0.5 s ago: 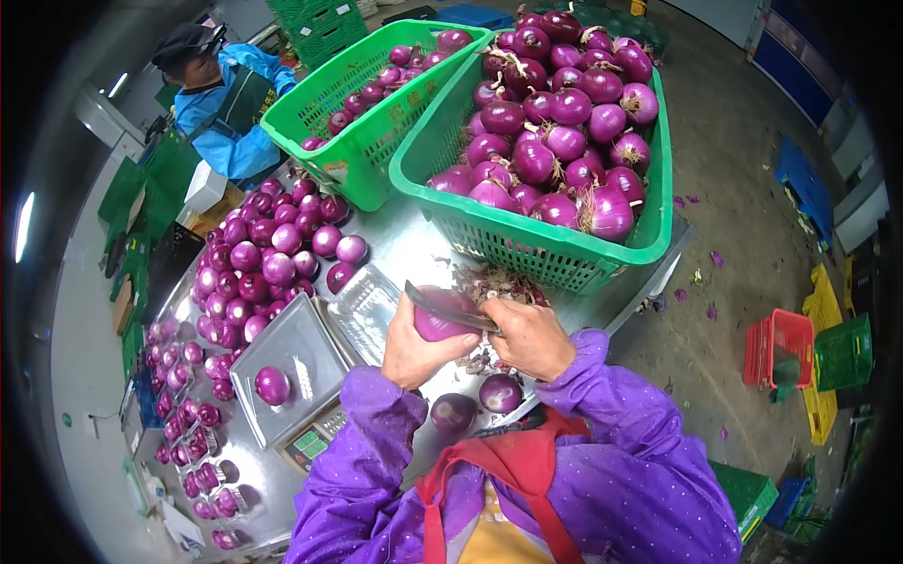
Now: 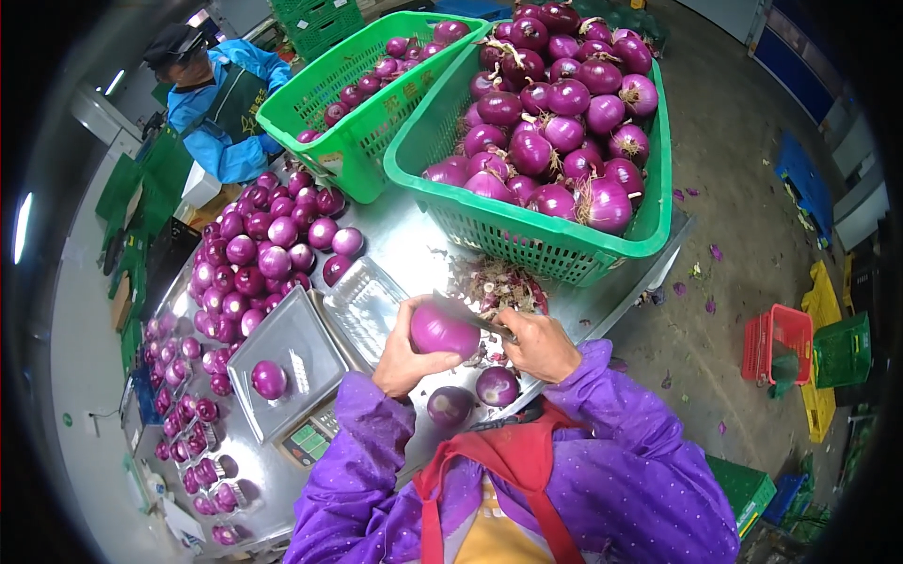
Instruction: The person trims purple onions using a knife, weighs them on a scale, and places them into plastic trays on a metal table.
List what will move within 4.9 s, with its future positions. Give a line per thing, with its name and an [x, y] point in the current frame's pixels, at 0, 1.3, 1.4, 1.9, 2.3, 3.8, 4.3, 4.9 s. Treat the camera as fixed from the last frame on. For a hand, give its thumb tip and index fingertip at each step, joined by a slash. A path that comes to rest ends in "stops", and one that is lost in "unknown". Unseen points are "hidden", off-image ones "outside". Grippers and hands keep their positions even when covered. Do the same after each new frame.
large purple onion: [444, 330] [444, 373] [441, 375] [439, 384] [445, 420] [440, 357] [434, 363] [277, 377]
knife: [473, 317] [455, 361] [451, 365] [479, 339] [449, 424] [463, 344] [537, 333] [500, 342]
left hand: [460, 350]/[438, 303] [389, 342]/[459, 339] [387, 344]/[460, 343] [394, 352]/[455, 346] [418, 409]/[467, 395] [442, 378]/[430, 334] [451, 391]/[409, 335] [300, 381]/[262, 361]
right hand: [507, 340]/[504, 324] [503, 368]/[490, 345] [504, 366]/[490, 346] [490, 356]/[471, 327] [478, 414]/[480, 405] [493, 363]/[491, 350] [543, 350]/[542, 340] [504, 355]/[503, 352]

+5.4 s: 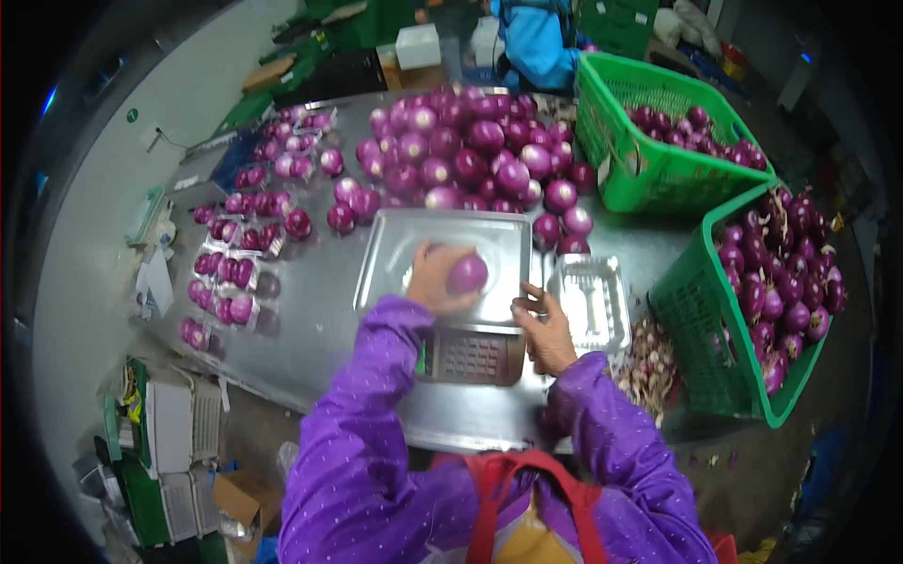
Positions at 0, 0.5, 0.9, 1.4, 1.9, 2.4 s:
large purple onion: [439, 261] [436, 270] [432, 264] [433, 263] [305, 353] [267, 362]
knife: [531, 305] [486, 261] [538, 277] [505, 287] [351, 335] [331, 345]
peeled purple onion: [468, 274] [470, 283] [470, 286] [472, 286] [341, 358] [296, 372]
clear plastic tray: [449, 278] [449, 278] [449, 278] [450, 283] [323, 360] [284, 367]
left hand: [472, 299]/[468, 251] [444, 291]/[449, 256] [396, 271]/[387, 246] [431, 250]/[419, 242] [307, 350]/[295, 344] [315, 372]/[279, 354]
right hand: [515, 314]/[524, 294] [463, 292]/[486, 268] [511, 285]/[521, 281] [492, 277]/[498, 286] [342, 359]/[359, 351] [318, 360]/[328, 358]

